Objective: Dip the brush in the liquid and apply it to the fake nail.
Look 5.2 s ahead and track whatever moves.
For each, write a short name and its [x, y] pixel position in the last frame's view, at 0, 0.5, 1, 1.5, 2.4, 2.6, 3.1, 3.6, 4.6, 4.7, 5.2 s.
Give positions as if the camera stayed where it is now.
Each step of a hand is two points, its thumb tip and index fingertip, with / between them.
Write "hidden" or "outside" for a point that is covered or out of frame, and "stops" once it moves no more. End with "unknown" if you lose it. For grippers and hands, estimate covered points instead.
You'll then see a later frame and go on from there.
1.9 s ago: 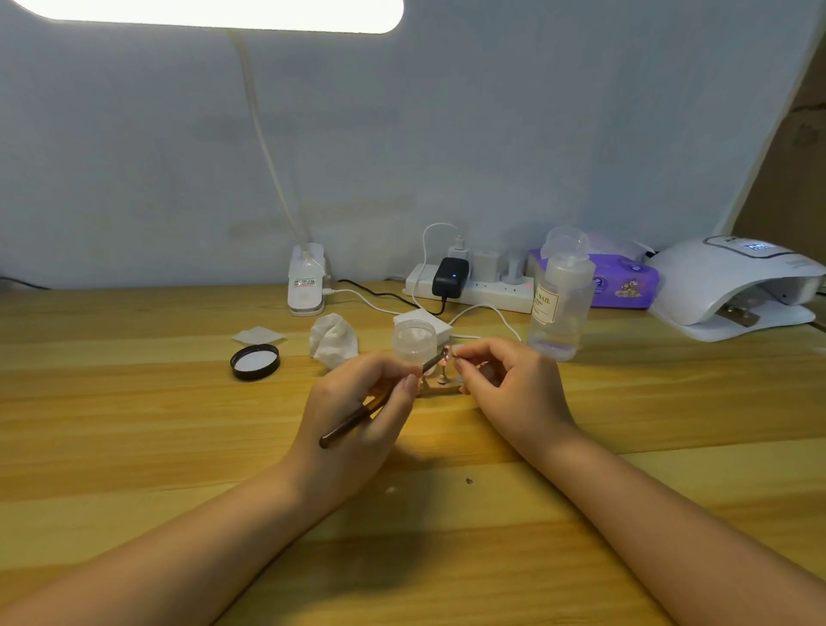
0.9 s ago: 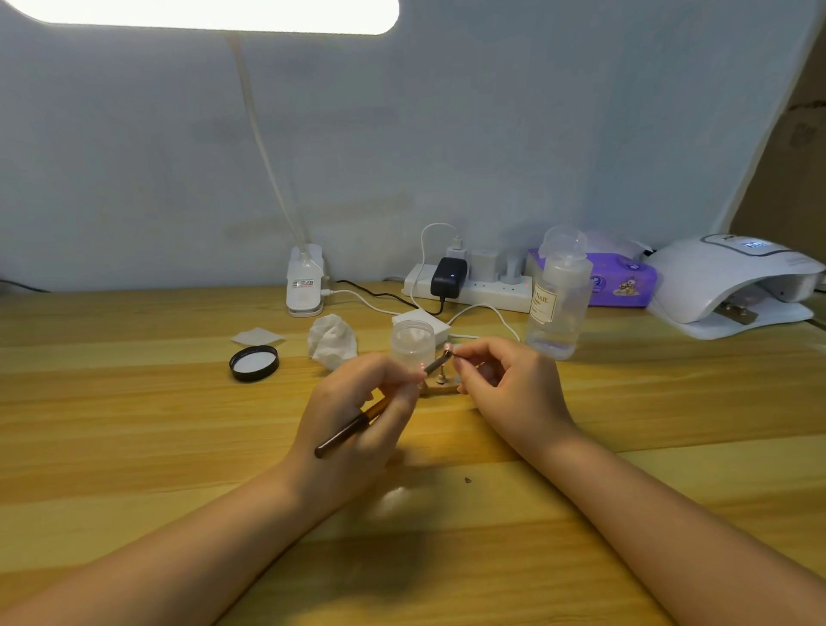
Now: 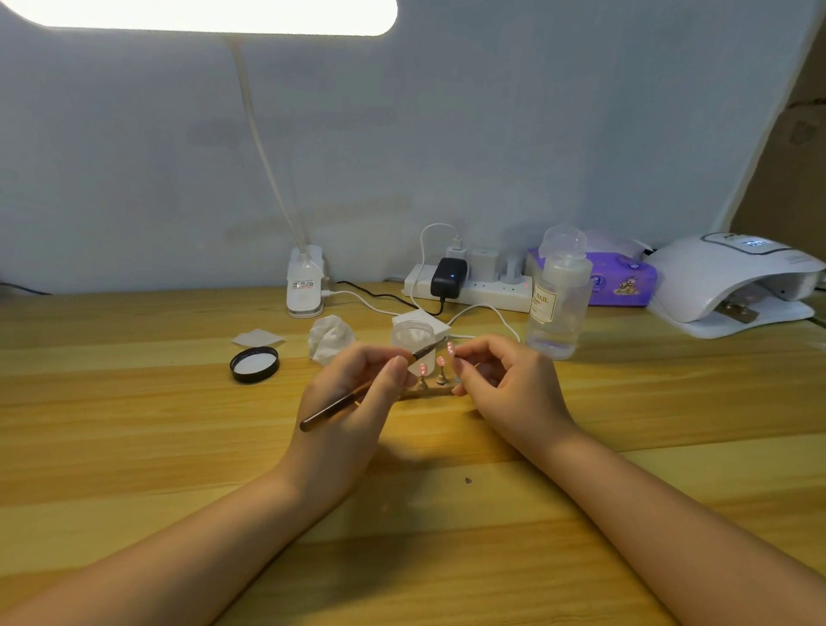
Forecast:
left hand: [405, 366]/[413, 358] [402, 366]/[413, 356] [415, 374]/[427, 360] [411, 373]/[425, 361] [407, 365]/[416, 362] [411, 372]/[423, 370] [400, 367]/[416, 365] [409, 369]/[415, 361] [414, 374]/[423, 362] [407, 380]/[422, 374] [400, 379]/[418, 376]

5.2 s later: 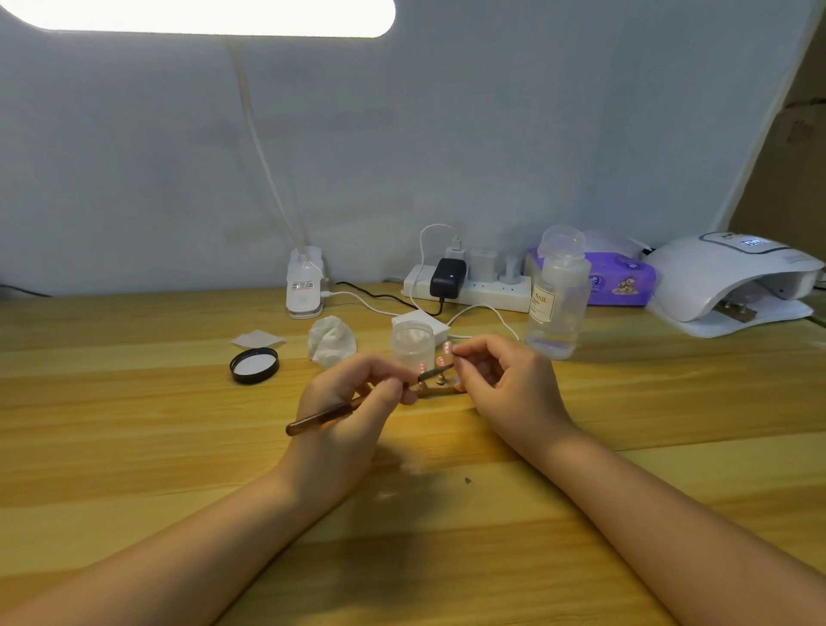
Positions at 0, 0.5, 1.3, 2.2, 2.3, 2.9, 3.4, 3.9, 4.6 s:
brown nail brush: [369, 399] [365, 394] [366, 384] [360, 376] [366, 382] [368, 390] [372, 392] [370, 398] [366, 386]
left hand: [400, 380]/[418, 376] [396, 369]/[412, 372] [390, 362]/[409, 359] [387, 348]/[404, 354] [396, 353]/[410, 358] [396, 375]/[415, 369] [403, 377]/[419, 370] [404, 380]/[419, 376] [392, 360]/[411, 359]

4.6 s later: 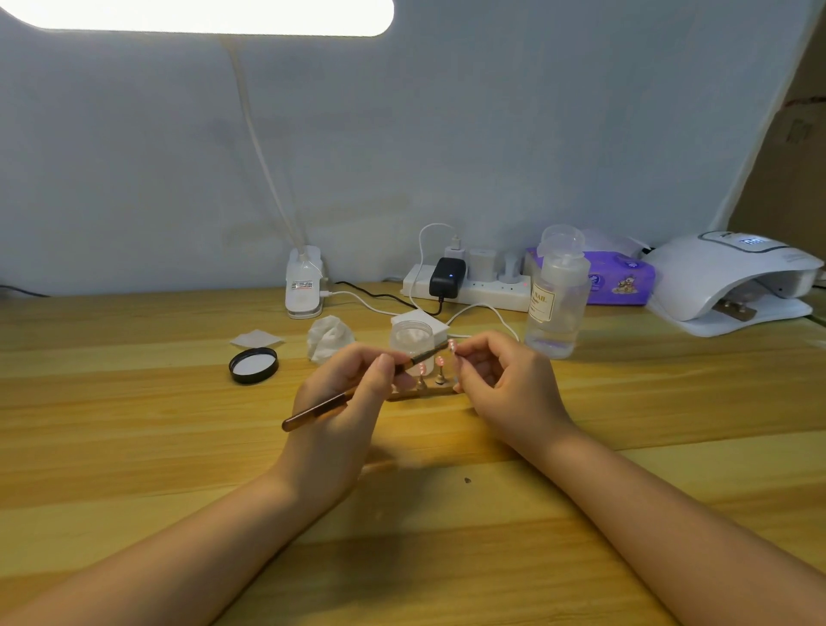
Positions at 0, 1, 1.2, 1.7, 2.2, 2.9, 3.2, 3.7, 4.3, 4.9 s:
brown nail brush: [365, 386] [359, 385] [361, 387] [360, 389] [360, 388] [360, 386] [360, 387] [378, 391] stops
pink fake nail on a metal peg: [453, 347] [463, 352] [457, 363] [463, 366] [457, 363] [450, 364] stops
pink fake nail on a metal peg: hidden hidden hidden [477, 360] [477, 360] [468, 362] [464, 364] [457, 350] stops
left hand: [391, 360]/[410, 359] [385, 357]/[404, 358] [387, 360]/[406, 359] [388, 363]/[407, 360] [388, 362]/[406, 361] [386, 362]/[405, 359] [390, 361]/[406, 359] [407, 373]/[422, 356] [416, 373]/[426, 357] [405, 373]/[424, 366]
right hand: [454, 361]/[450, 354] [461, 357]/[463, 365] [455, 366]/[459, 375] [458, 368]/[460, 378] [459, 376]/[453, 378] [458, 362]/[463, 363] [460, 362]/[462, 370] [465, 357]/[455, 342] stops

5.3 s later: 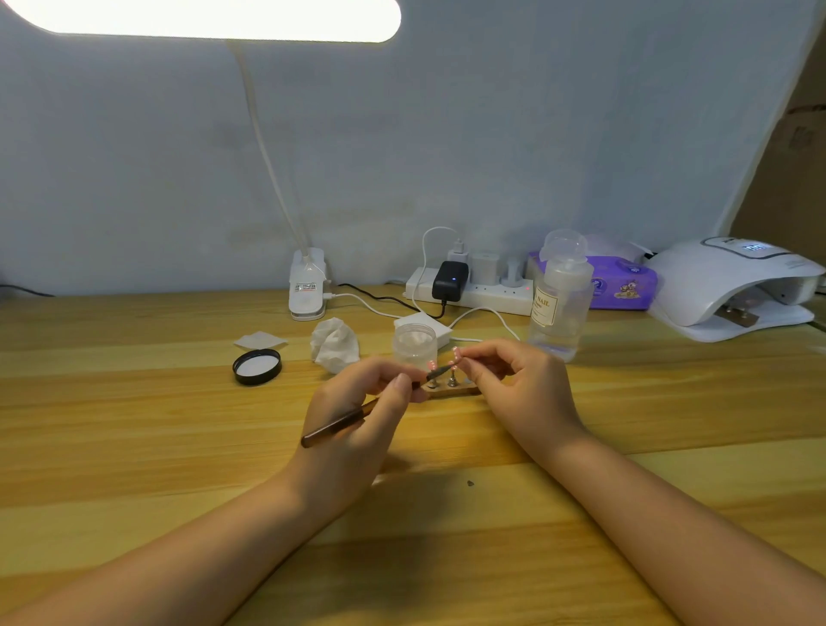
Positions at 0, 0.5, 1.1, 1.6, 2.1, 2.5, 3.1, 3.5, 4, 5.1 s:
brown nail brush: [378, 404] [380, 395] [358, 370] [371, 269] [405, 300] [404, 300] [392, 276] [382, 271] [380, 283] [379, 272]
left hand: [411, 379]/[430, 375] [411, 374]/[428, 366] [394, 351]/[405, 357] [395, 263]/[396, 287] [419, 300]/[415, 310] [419, 299]/[413, 307] [406, 267]/[403, 288] [394, 257]/[396, 283] [391, 282]/[401, 297] [396, 270]/[409, 282]

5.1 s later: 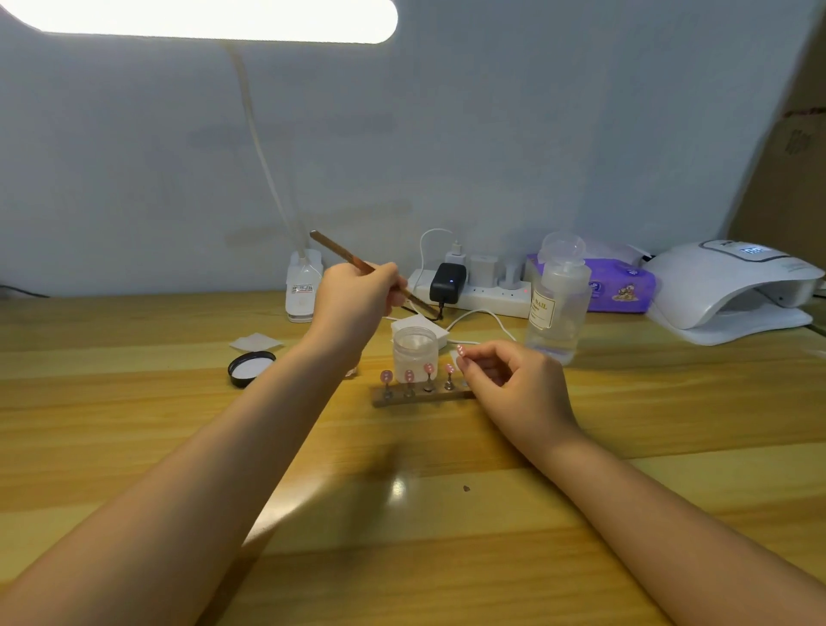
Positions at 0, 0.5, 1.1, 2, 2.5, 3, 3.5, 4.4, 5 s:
brown nail brush: [376, 274] [378, 283] [392, 393] [389, 409] [386, 405] [391, 395] [387, 396] [393, 401] [384, 406]
left hand: [393, 272]/[405, 284] [406, 275]/[411, 278] [428, 367]/[436, 369] [427, 379]/[440, 382] [421, 372]/[433, 375] [422, 367]/[436, 361] [422, 369]/[432, 373] [429, 380]/[441, 374] [419, 381]/[434, 381]

